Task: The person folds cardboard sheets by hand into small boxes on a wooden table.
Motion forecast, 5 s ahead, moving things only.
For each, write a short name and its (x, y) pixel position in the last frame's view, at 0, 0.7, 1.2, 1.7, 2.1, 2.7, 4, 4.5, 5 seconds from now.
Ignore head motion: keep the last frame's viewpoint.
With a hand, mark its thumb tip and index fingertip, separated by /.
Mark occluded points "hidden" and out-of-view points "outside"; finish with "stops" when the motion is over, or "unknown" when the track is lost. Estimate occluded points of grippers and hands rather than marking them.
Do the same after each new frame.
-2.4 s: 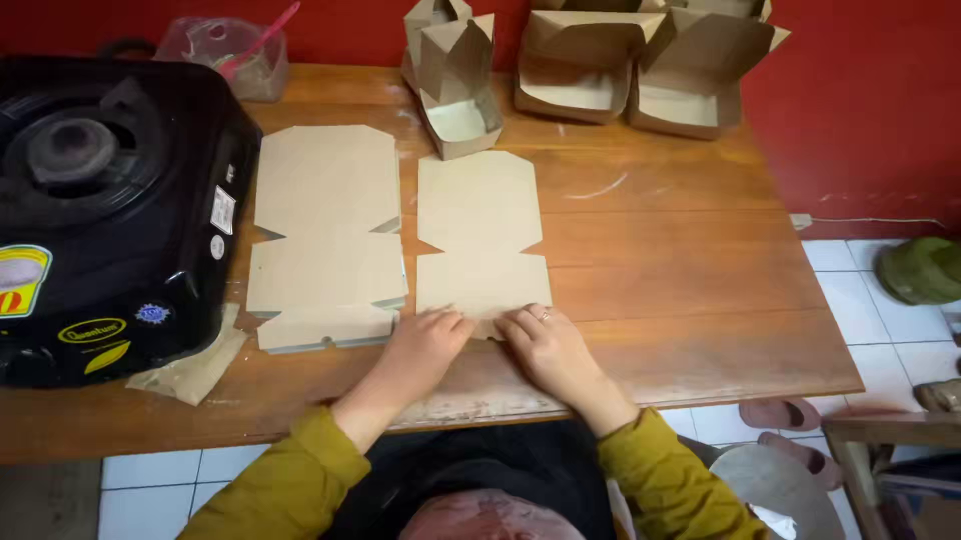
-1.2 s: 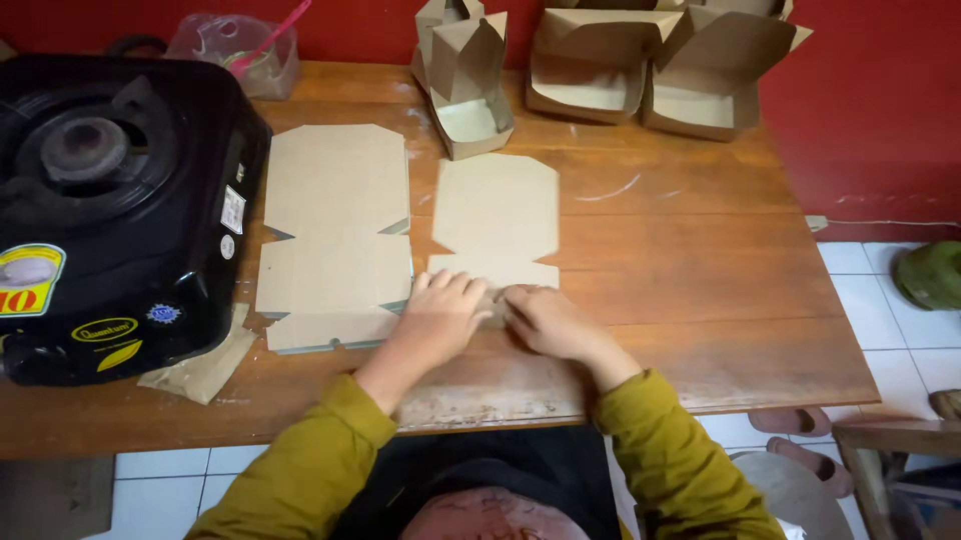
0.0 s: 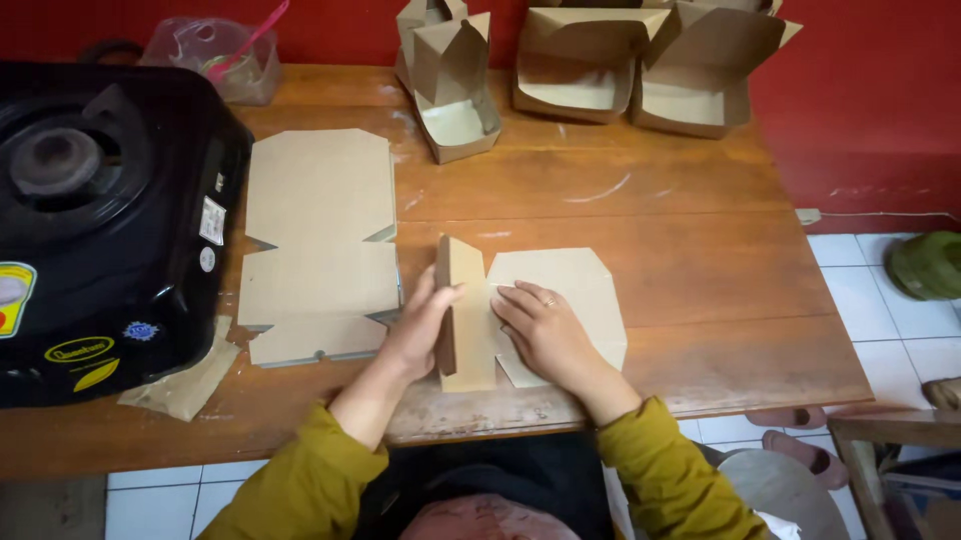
die-cut cardboard box sheet: (526, 315) (556, 308) (514, 312) (531, 308) (526, 311) (522, 309) (519, 308) (497, 308) (519, 291)
left hand: (470, 284)/(453, 260) (550, 283)/(503, 242) (434, 317)/(414, 263) (444, 323)/(408, 253) (512, 368)/(526, 314) (516, 368)/(527, 313) (546, 355)/(562, 317) (554, 359)/(555, 321) (552, 367)/(584, 327)
right hand: (507, 329)/(497, 308) (503, 340)/(506, 325) (514, 329)/(507, 290) (609, 297)/(625, 261) (606, 300)/(617, 269) (636, 272)/(581, 283) (613, 298)/(616, 251) (579, 308)/(577, 264) (618, 290)/(626, 263)

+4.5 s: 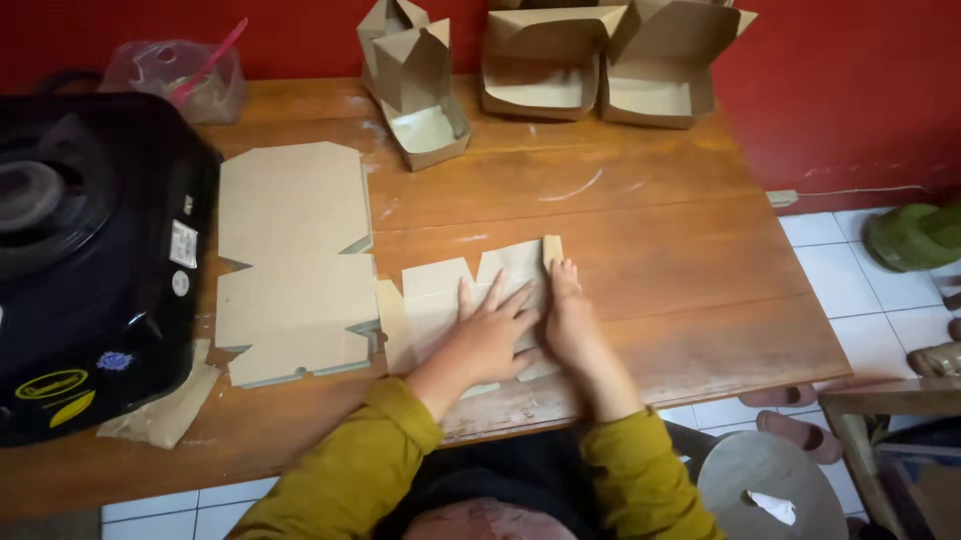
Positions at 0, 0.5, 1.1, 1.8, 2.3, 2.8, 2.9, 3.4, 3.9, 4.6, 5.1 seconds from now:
die-cut cardboard box sheet: (480, 312) (501, 293) (505, 297) (501, 302) (501, 302) (501, 302) (501, 302) (499, 295) (421, 322) (350, 347) (350, 346)
stack of flat cardboard sheets: (294, 261) (294, 261) (294, 261) (285, 271) (281, 252) (282, 180) (281, 172) (290, 172) stops
left hand: (536, 359)/(536, 321) (536, 367)/(564, 325) (499, 344)/(512, 313) (279, 397)/(268, 347) (284, 371)/(278, 336) (294, 290)/(284, 251) (296, 281)/(286, 241) (378, 291)/(374, 295) (313, 356)/(311, 329) (223, 374)/(226, 358) (432, 422)/(431, 379)
right hand: (561, 306)/(555, 262) (597, 285)/(604, 258) (608, 290)/(616, 263) (335, 379)/(298, 353) (318, 343)/(287, 323) (315, 258)/(296, 241) (315, 249)/(296, 231) (408, 294)/(377, 234) (516, 357)/(491, 323) (471, 384)/(462, 369) (471, 392)/(463, 376)

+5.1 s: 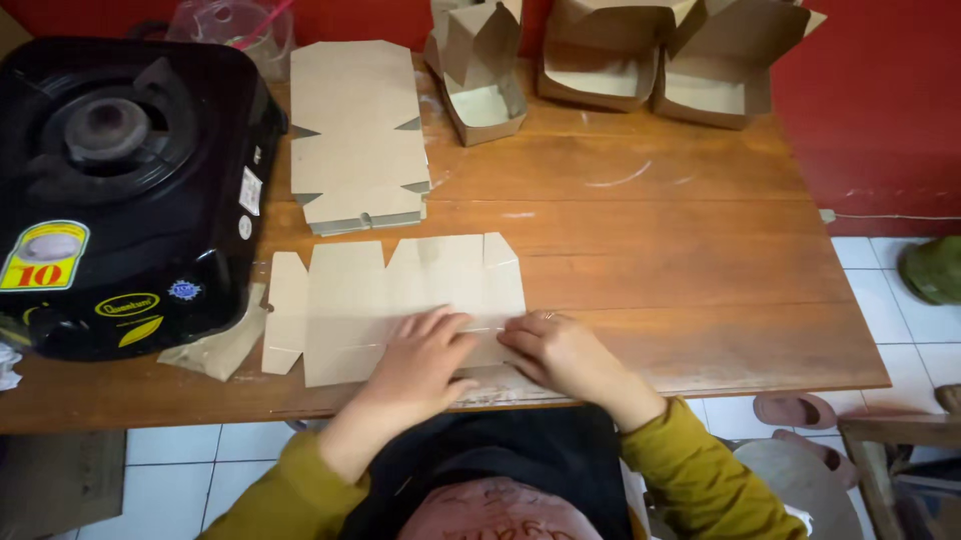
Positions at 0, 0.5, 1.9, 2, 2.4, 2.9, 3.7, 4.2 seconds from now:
left hand: (474, 385)/(476, 344) (485, 375)/(486, 336) (487, 370)/(482, 337) (487, 379)/(485, 339) (484, 360)/(485, 340) (476, 345)/(487, 343) (479, 369)/(480, 335) (471, 363)/(480, 343)
right hand: (514, 361)/(507, 344) (503, 359)/(499, 343) (507, 364)/(490, 348) (508, 362)/(492, 349) (505, 352)/(506, 348) (504, 351)/(507, 353) (504, 330)/(502, 327) (504, 324)/(501, 317)

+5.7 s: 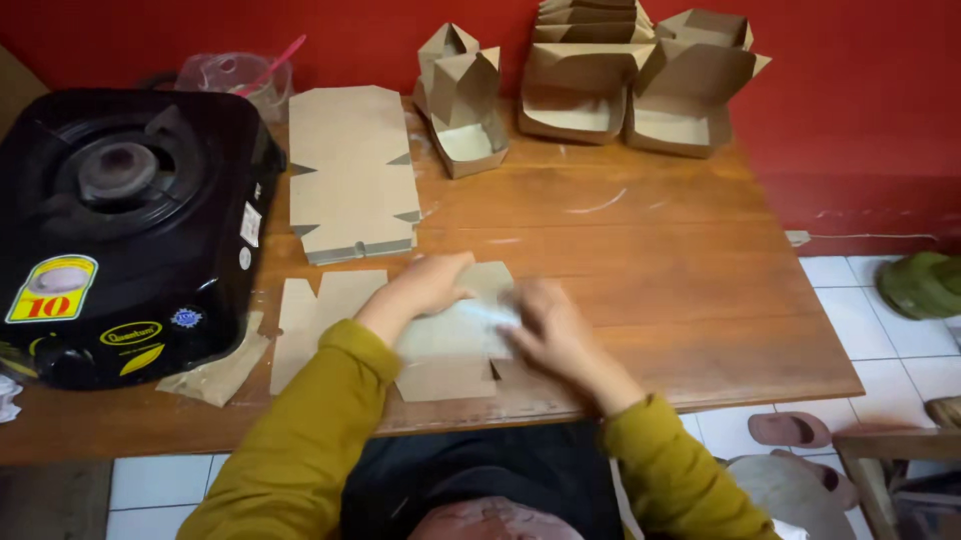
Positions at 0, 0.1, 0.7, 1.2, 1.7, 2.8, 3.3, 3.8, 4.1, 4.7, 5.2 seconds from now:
die-cut cardboard box sheet: (399, 333) (403, 333) (407, 332) (408, 336) (407, 335) (428, 351) (426, 350) (426, 352) (424, 350) (429, 282) (431, 287)
left hand: (471, 293)/(472, 266) (476, 297)/(480, 269) (478, 305)/(489, 279) (480, 306)/(488, 284) (480, 303)/(486, 284) (469, 302)/(465, 297) (474, 311)/(470, 319) (474, 337)/(480, 321) (468, 331)/(482, 310) (440, 368)/(497, 333) (468, 341)/(471, 340)
right hand: (499, 326)/(504, 298) (507, 309)/(514, 271) (517, 314)/(512, 302) (513, 314)/(510, 312) (516, 333)/(510, 320) (484, 316)/(488, 304) (496, 320)/(497, 319) (492, 338)/(484, 318) (500, 327)/(490, 314) (513, 257)/(515, 261) (505, 265)/(500, 254)

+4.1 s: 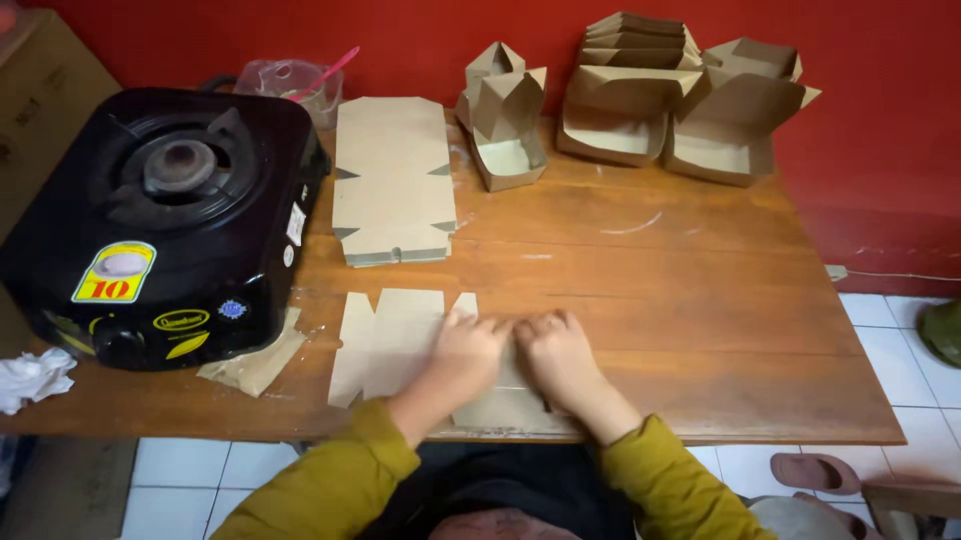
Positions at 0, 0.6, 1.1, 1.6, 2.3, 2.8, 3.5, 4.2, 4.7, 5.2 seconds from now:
die-cut cardboard box sheet: (451, 359) (461, 292) (462, 297) (467, 330) (466, 328) (466, 323) (468, 319) (474, 318) (468, 341) (513, 355)
left hand: (495, 344)/(511, 324) (467, 378)/(526, 348) (495, 353)/(498, 353) (514, 363)/(516, 363) (510, 364)/(505, 316) (489, 407)/(492, 331) (476, 361)/(471, 344) (480, 303)/(458, 275) (443, 312)/(432, 297) (484, 320)/(485, 296)
right hand: (528, 342)/(519, 329) (545, 273)/(546, 277) (536, 281)/(532, 269) (540, 365)/(539, 360) (528, 359)/(535, 333) (532, 363)/(522, 343) (531, 364)/(523, 350) (533, 356)/(533, 354) (538, 380)/(534, 376) (520, 327)/(514, 310)

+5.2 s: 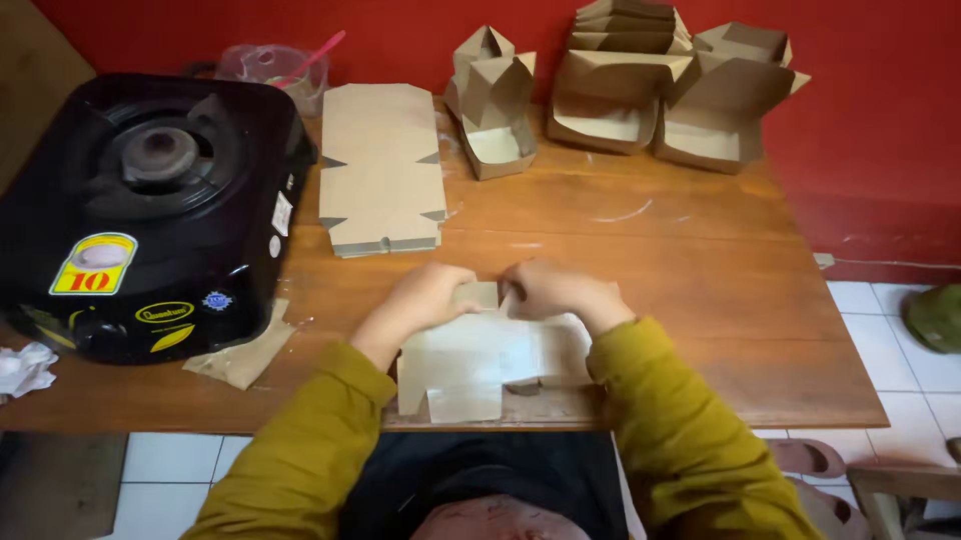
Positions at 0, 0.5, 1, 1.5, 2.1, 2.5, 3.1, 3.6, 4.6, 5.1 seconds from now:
die-cut cardboard box sheet: (505, 343) (507, 341) (507, 350) (515, 342) (520, 346) (520, 345) (523, 342) (525, 319) stops
left hand: (475, 309)/(477, 285) (472, 308)/(469, 290) (468, 313)/(468, 294) (468, 303)/(471, 279) (468, 306)/(468, 307) (463, 349)/(474, 307) (418, 323)/(418, 273) (444, 320)/(439, 277) (466, 359)/(453, 322) (427, 378)/(433, 362)
right hand: (511, 316)/(506, 299) (499, 311)/(504, 313) (510, 336)/(507, 323) (488, 311)/(484, 292) (484, 311)/(489, 311) (486, 333)/(482, 314) (489, 319)/(482, 279) (487, 369)/(487, 362) (486, 365)/(489, 326) (485, 360)/(473, 337)

